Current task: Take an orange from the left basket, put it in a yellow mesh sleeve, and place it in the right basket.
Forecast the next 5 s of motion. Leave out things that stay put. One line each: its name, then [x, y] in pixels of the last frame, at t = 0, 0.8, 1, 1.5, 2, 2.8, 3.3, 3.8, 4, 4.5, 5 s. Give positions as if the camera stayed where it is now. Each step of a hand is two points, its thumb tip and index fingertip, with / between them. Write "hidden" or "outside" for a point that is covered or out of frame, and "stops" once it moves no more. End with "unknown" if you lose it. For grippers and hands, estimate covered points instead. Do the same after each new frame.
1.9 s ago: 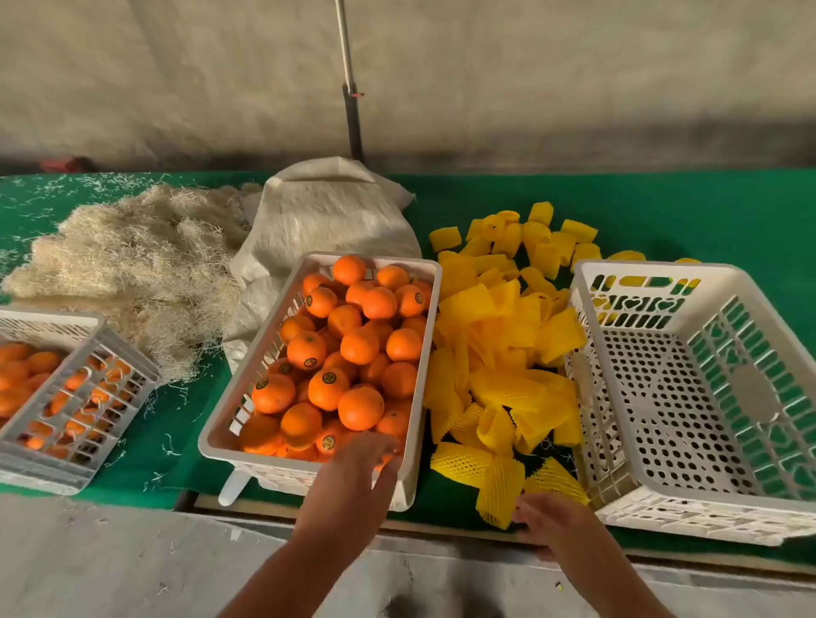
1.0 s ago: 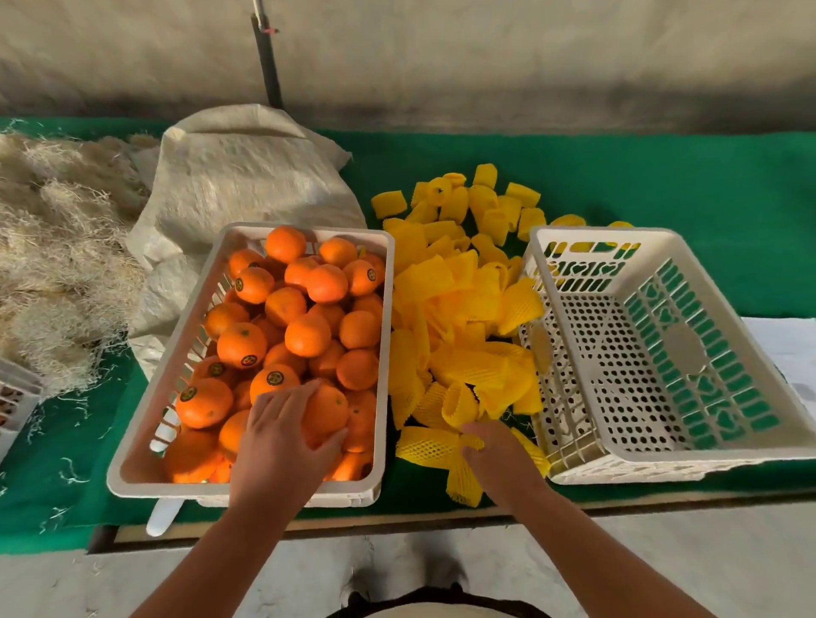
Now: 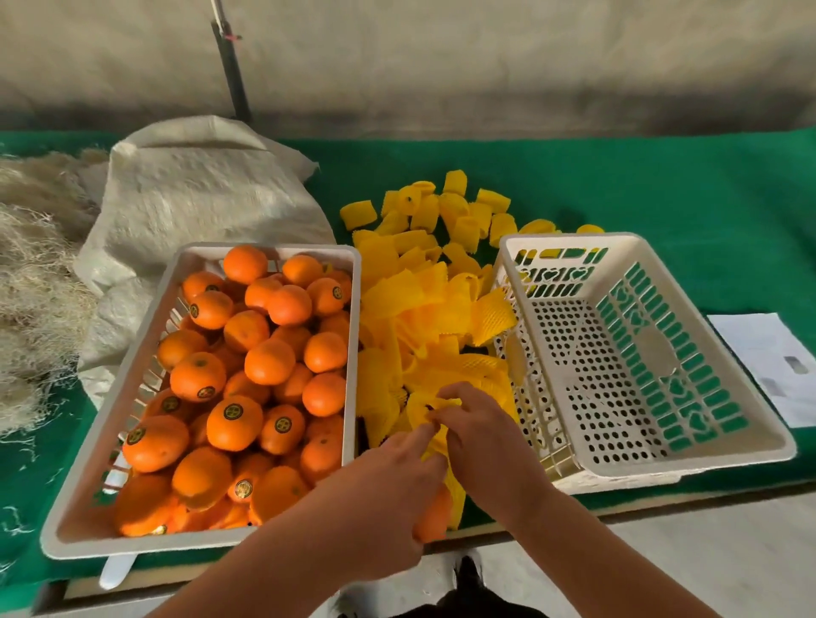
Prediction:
orange: [428, 512] [513, 403] [506, 402] [462, 401] [478, 379] [468, 344] [552, 282] [516, 302] stops
yellow mesh sleeve: [433, 415] [503, 385] [499, 379] [465, 374] [477, 373] [466, 343] [551, 283] [516, 302] stops
yellow mesh sleeve: [491, 316] [491, 316] [491, 316] [491, 316] [491, 316] [491, 316] [491, 316] [491, 316] [491, 316] [492, 304] [449, 326]
left hand: [431, 536]/[454, 455] [553, 402]/[485, 390] [538, 402]/[485, 385] [486, 399]/[442, 370] [482, 418]/[441, 362] [468, 336]/[444, 333] [400, 364]/[363, 370] [428, 354]/[410, 365] [489, 333]/[484, 335] [508, 339]/[499, 309] [482, 372]/[476, 362]
right hand: [450, 439]/[427, 424] [513, 434]/[498, 387] [507, 416]/[501, 375] [490, 456]/[466, 392] [464, 405]/[500, 314] [485, 354]/[492, 290] [546, 271]/[565, 266] [511, 291]/[525, 287] [534, 292]/[537, 286] [546, 308]/[541, 293] [462, 311]/[466, 314]

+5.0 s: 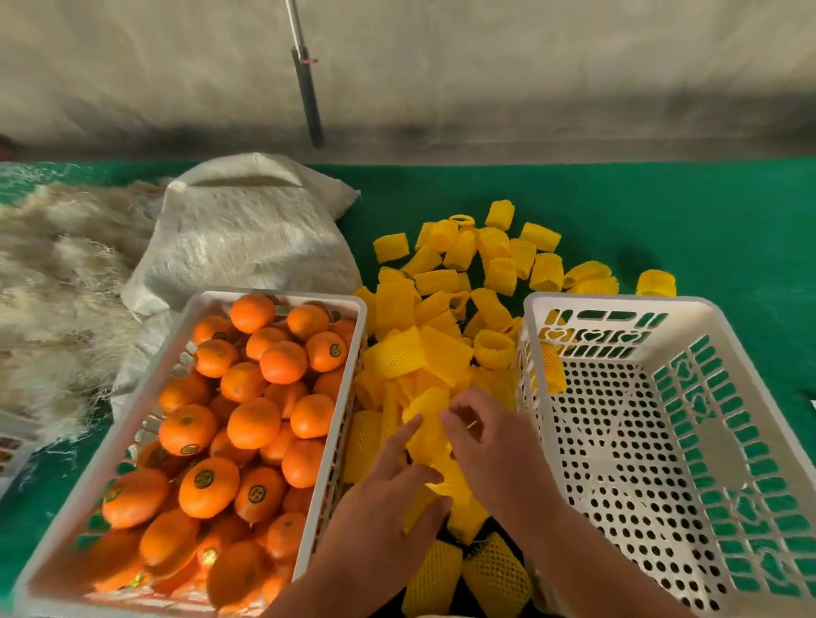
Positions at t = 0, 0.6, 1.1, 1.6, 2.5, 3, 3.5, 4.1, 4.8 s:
orange: [312, 415] [312, 415] [312, 415] [312, 415] [302, 389] [422, 477] [414, 459] [403, 445] [405, 437]
yellow mesh sleeve: [428, 423] [417, 456] [412, 457] [422, 442] [434, 436] [432, 421] [424, 425] [414, 417] [418, 418]
left hand: [450, 497]/[449, 478] [396, 463]/[394, 456] [388, 464]/[402, 434] [299, 428]/[311, 383] [319, 390]/[298, 368] [425, 469]/[425, 433] [441, 456]/[415, 430] [440, 463]/[392, 408] [418, 478]/[379, 414]
right hand: [442, 411]/[445, 417] [439, 458]/[436, 467] [440, 479]/[407, 432] [434, 467]/[408, 413] [444, 461]/[424, 406] [416, 478]/[419, 413] [428, 478]/[420, 419] [412, 481]/[408, 416] [385, 485]/[450, 371]

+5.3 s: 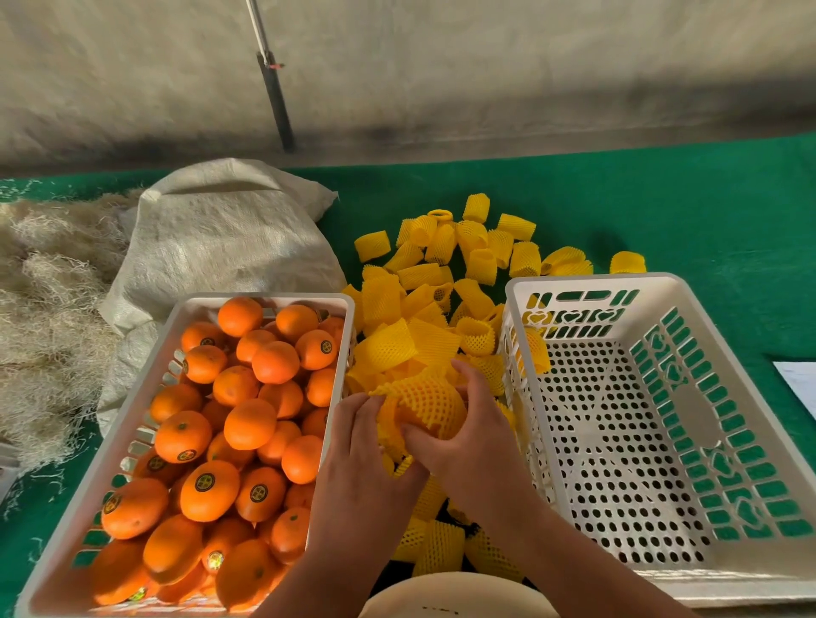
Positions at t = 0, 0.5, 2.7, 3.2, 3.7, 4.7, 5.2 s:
orange: [423, 413] [444, 409] [568, 353] stops
orange: [292, 531] [292, 531] [292, 531] [292, 531] [251, 520] [379, 486] [425, 465]
yellow mesh sleeve: [425, 406] [443, 409] [568, 353] stops
yellow mesh sleeve: [359, 438] [359, 438] [359, 438] [359, 438] [358, 454] [410, 443] [439, 427]
left hand: [432, 448]/[381, 393] [400, 433]/[386, 399] [310, 509]/[304, 475] [296, 559]/[311, 492] [278, 523]/[254, 486] [400, 479]/[381, 456] [456, 469]/[416, 426]
right hand: [395, 427]/[455, 351] [418, 438]/[472, 342] [536, 366]/[541, 350] [413, 442]/[412, 420] [346, 499]/[338, 442] [423, 482]/[404, 472] [440, 482]/[439, 409]

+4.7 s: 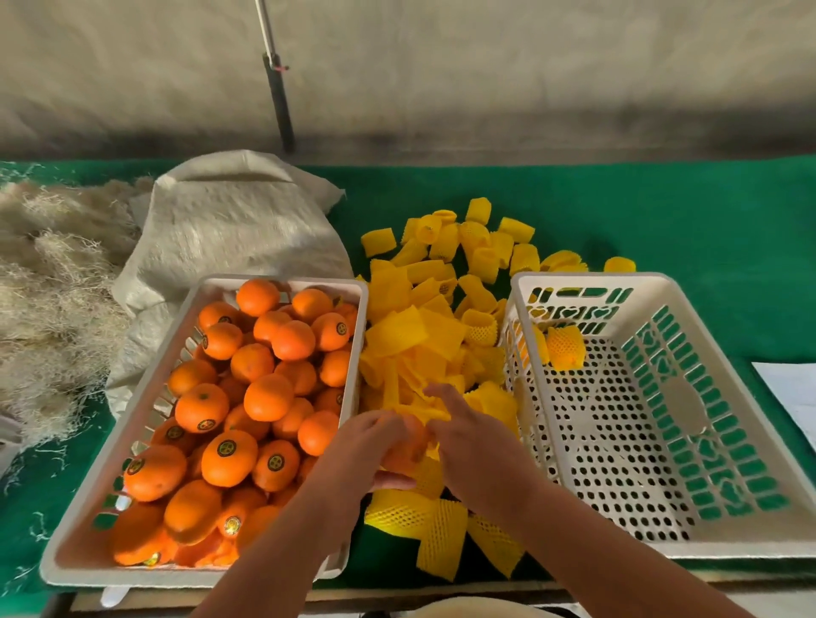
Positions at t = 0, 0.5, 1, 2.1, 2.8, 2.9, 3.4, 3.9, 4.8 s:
orange: [403, 443] [445, 424] [455, 411] [475, 384] [479, 393] [508, 402] [617, 356] [604, 339] [600, 348]
yellow mesh sleeve: [425, 414] [456, 396] [454, 378] [473, 379] [476, 392] [505, 401] [616, 356] [603, 339] [600, 348]
left hand: [421, 439]/[403, 419] [477, 425]/[436, 393] [490, 413]/[445, 387] [479, 408]/[442, 364] [477, 370]/[470, 367] [498, 369]/[500, 371] [400, 473]/[339, 428] [372, 508]/[327, 441] [329, 426]/[329, 416]
right hand: [439, 447]/[421, 439] [458, 442]/[458, 377] [477, 440]/[464, 380] [465, 393]/[504, 335] [513, 380]/[500, 352] [509, 380]/[498, 365] [605, 344]/[622, 347] [595, 330]/[613, 328] [527, 385]/[532, 363]

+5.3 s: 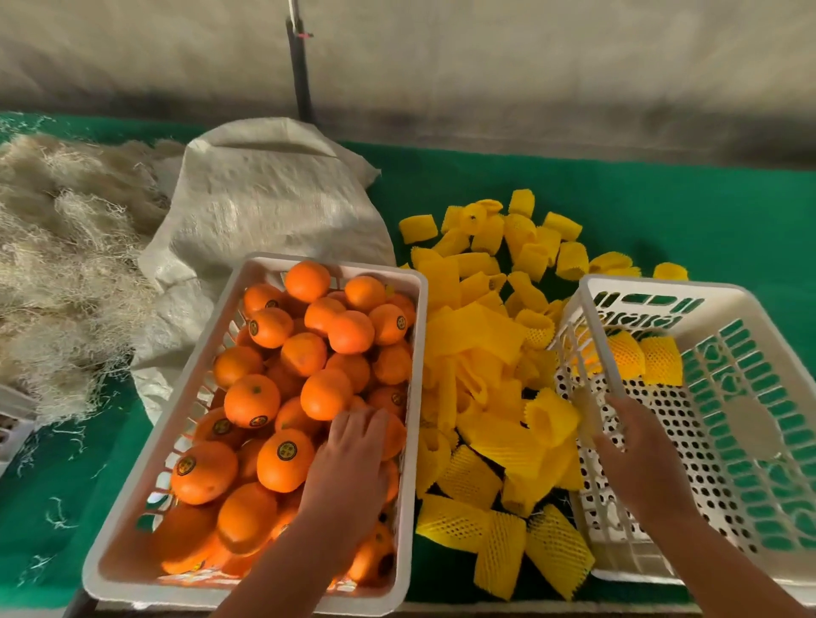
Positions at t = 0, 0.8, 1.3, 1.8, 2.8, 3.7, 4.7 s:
orange: [385, 433] [402, 393] [435, 406] [447, 405] [510, 441] [489, 416] [495, 391]
yellow mesh sleeve: [551, 417] [551, 417] [551, 417] [536, 410] [504, 402] [493, 394] [488, 390]
left hand: [388, 459]/[386, 404] [392, 387]/[397, 376] [459, 413]/[443, 381] [468, 416]/[455, 377] [544, 453]/[510, 396] [525, 436]/[504, 398] [497, 430]/[455, 372]
right hand: [595, 429]/[604, 397] [601, 433]/[603, 401] [584, 432]/[594, 394] [527, 419]/[534, 404] [513, 437]/[502, 401] [508, 450]/[493, 390] [477, 402]/[530, 350]

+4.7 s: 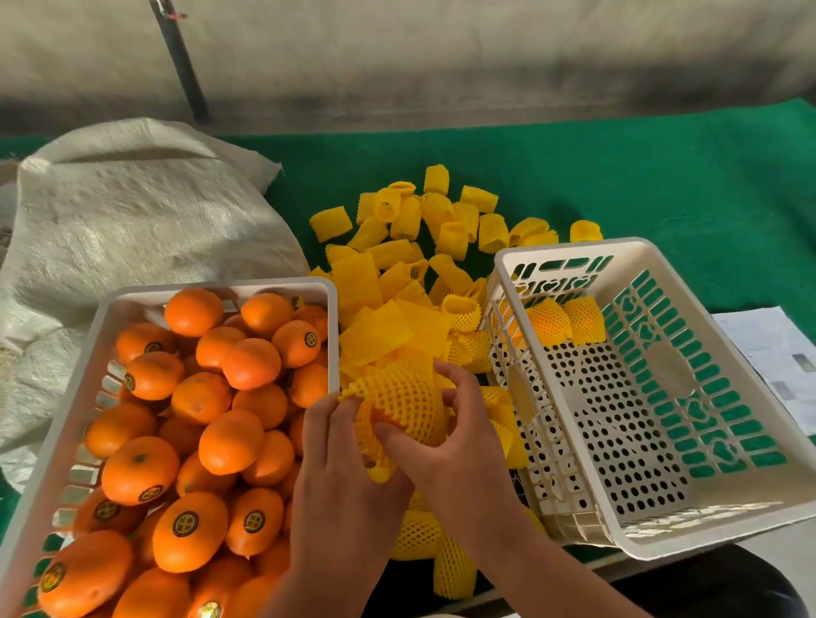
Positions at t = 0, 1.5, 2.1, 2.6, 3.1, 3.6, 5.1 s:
orange: [400, 413] hidden [605, 354] stops
orange: [308, 515] [308, 515] [308, 515] [308, 515] [308, 515] [310, 517] [428, 484]
yellow mesh sleeve: [402, 405] hidden [605, 354] stops
yellow mesh sleeve: [446, 442] [446, 442] [446, 442] [446, 442] [446, 442] [446, 442] [441, 417]

